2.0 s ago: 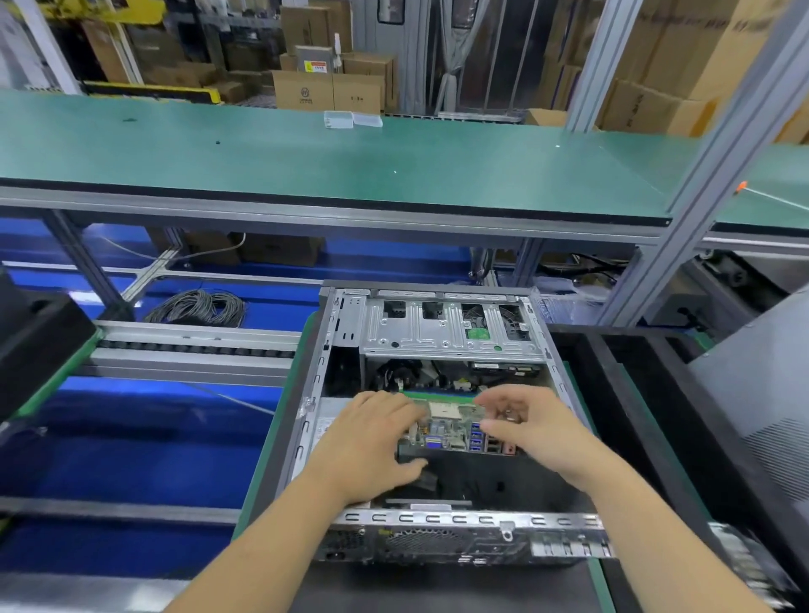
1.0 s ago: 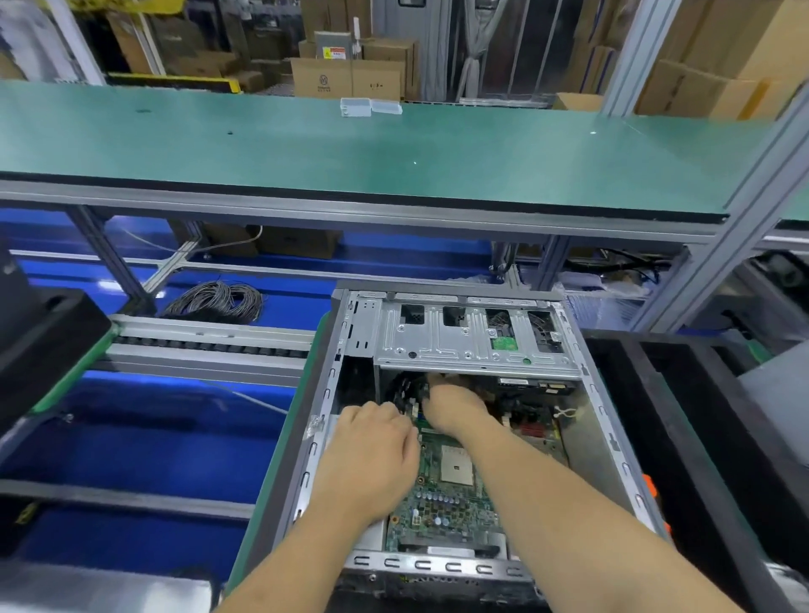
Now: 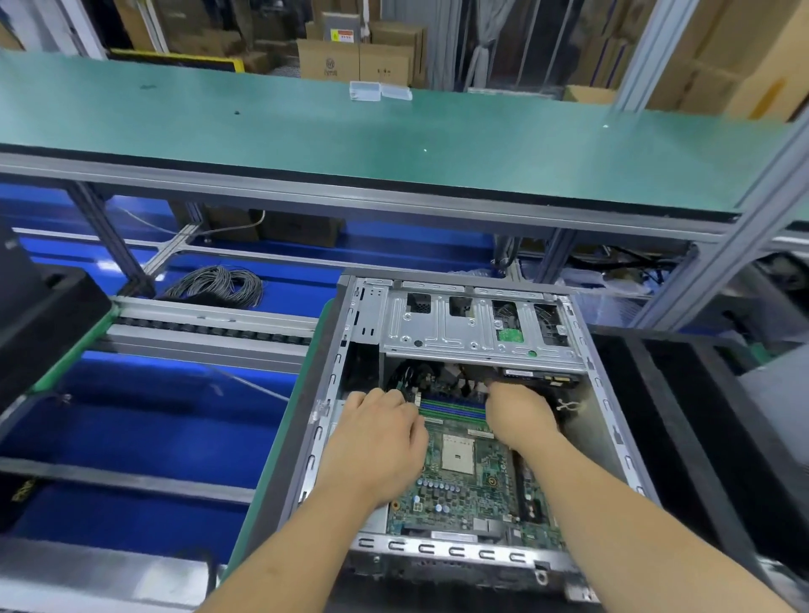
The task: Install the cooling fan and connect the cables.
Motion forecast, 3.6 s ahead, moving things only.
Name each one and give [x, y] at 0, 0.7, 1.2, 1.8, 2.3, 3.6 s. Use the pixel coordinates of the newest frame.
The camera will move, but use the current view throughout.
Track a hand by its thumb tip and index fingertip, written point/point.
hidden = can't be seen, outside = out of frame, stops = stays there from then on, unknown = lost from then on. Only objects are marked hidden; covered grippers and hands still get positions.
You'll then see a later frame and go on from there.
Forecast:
right hand: [499, 403]/[498, 410] [538, 413]/[527, 406] [542, 413]/[529, 407] [539, 409]/[532, 405] [538, 409]/[533, 402] [527, 393]/[522, 392]

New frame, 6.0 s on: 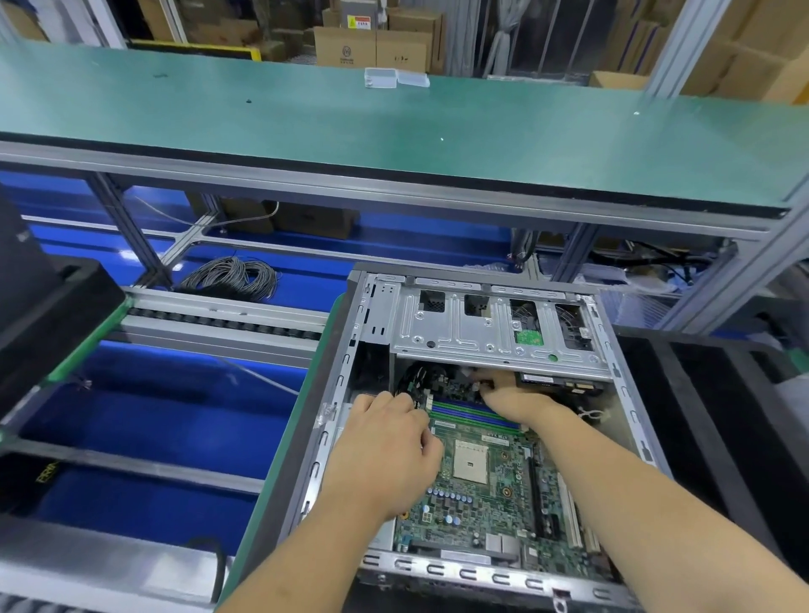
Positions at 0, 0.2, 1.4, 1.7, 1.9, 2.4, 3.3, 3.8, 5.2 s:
green motherboard: [490, 478] [490, 478] [490, 478] [490, 478] [490, 478] [490, 478] [496, 484] [504, 483] [505, 455]
left hand: [429, 428]/[419, 447] [431, 429]/[420, 449] [430, 426]/[418, 448] [431, 427]/[425, 437] [430, 427]/[421, 444] [431, 428]/[421, 445] [427, 418]/[421, 428] [423, 420]/[422, 418] [425, 421]/[422, 412]

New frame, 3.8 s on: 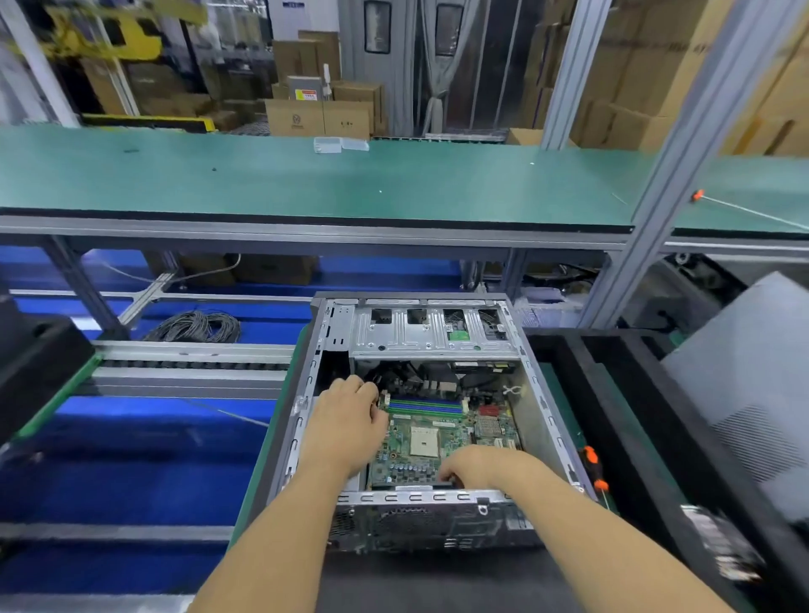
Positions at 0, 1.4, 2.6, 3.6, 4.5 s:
green motherboard: [446, 449] [442, 422] [441, 419] [443, 396] [456, 406]
left hand: [377, 403]/[377, 404] [379, 406]/[377, 401] [377, 391]/[379, 405] [363, 379]/[376, 382] [447, 411]/[444, 393]
right hand: [468, 479]/[441, 483] [433, 472]/[441, 453] [432, 473]/[448, 461] [459, 413]/[461, 403] [448, 420]/[448, 413]

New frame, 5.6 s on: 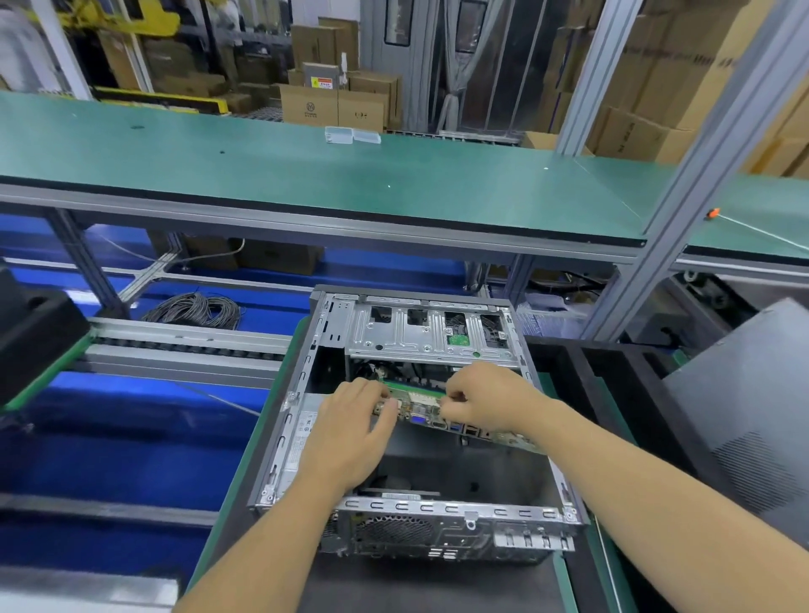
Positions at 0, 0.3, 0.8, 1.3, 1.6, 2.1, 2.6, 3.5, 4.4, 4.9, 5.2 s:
green motherboard: [449, 415] [449, 412] [444, 442] [443, 439] [445, 437] [440, 449] [440, 454] [439, 457] [442, 450] [446, 436] [447, 419]
left hand: [391, 398]/[392, 397] [391, 396]/[391, 395] [392, 402]/[393, 402] [398, 411]/[393, 412] [433, 446]/[457, 418] [454, 513]/[444, 491] [522, 512]/[509, 492] [529, 521]/[518, 499] [439, 501]/[435, 490] [450, 480]/[443, 469] [461, 450]/[452, 434]
right hand: [444, 405]/[474, 408] [445, 406]/[473, 405] [419, 475]/[451, 475] [404, 480]/[442, 465] [417, 474]/[432, 452] [493, 396]/[507, 423] [520, 392]/[523, 398] [520, 392]/[525, 399] [531, 385]/[528, 401] [527, 387]/[526, 402] [495, 412]/[496, 417]

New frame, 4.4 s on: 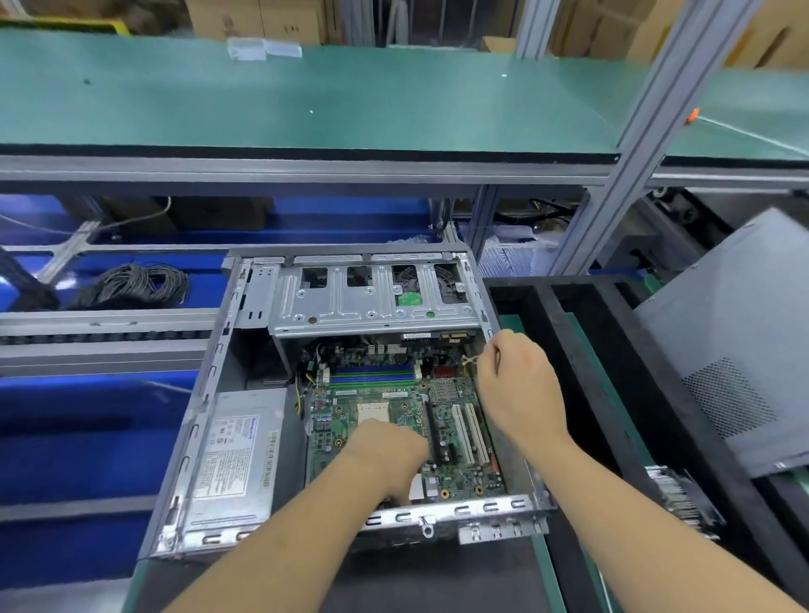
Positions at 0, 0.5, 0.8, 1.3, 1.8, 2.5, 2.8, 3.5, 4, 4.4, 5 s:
green motherboard: [398, 426] [400, 413] [396, 398] [383, 421] [381, 417] [378, 399] [373, 400] [353, 405] [361, 395] [386, 414] [381, 357]
left hand: [398, 483]/[393, 473] [408, 462]/[399, 451] [415, 431]/[403, 414] [388, 411]/[387, 404] [248, 388]/[250, 387] [253, 387]/[249, 394] [251, 386]/[247, 397] [244, 389]/[245, 389] [247, 385]/[246, 389] [248, 378]/[249, 391] [278, 372]/[266, 404]
right hand: [492, 346]/[490, 364] [487, 348]/[488, 365] [452, 383]/[455, 386] [383, 473]/[411, 454] [355, 451]/[399, 430] [338, 413]/[393, 402] [337, 435]/[396, 401] [294, 414]/[362, 405] [303, 378]/[376, 362] [348, 304]/[397, 348] [380, 198]/[417, 253]

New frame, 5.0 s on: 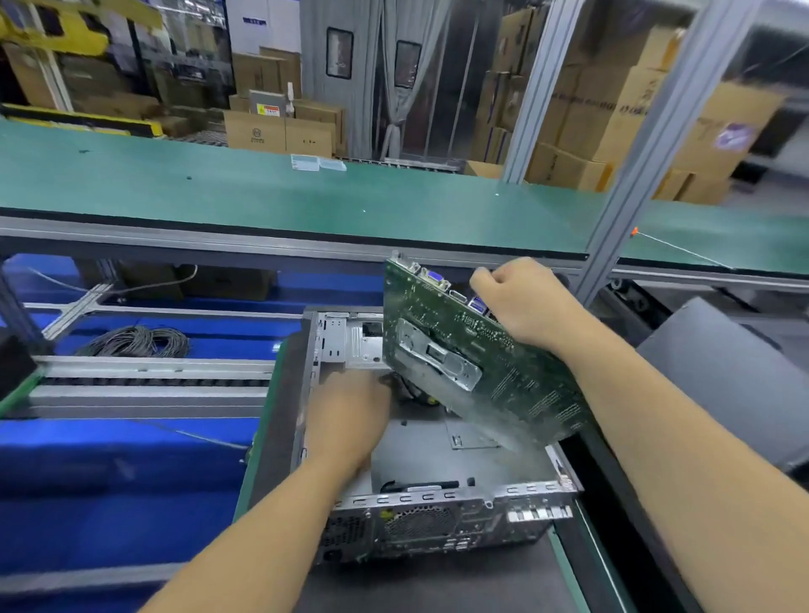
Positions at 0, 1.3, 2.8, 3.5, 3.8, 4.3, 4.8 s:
green motherboard: [480, 360] [531, 407] [543, 403] [684, 355] [668, 369] [634, 387] [634, 397]
left hand: [376, 388]/[369, 411] [506, 397]/[512, 405] [564, 456]/[555, 442] [689, 424]/[671, 412] [683, 434]/[663, 424] [644, 445]/[633, 432] [639, 440]/[637, 427]
right hand: [480, 272]/[510, 299] [501, 456]/[517, 456] [584, 385]/[611, 409] [707, 335]/[725, 344] [682, 353]/[697, 358] [640, 371]/[665, 376] [659, 391]/[666, 396]

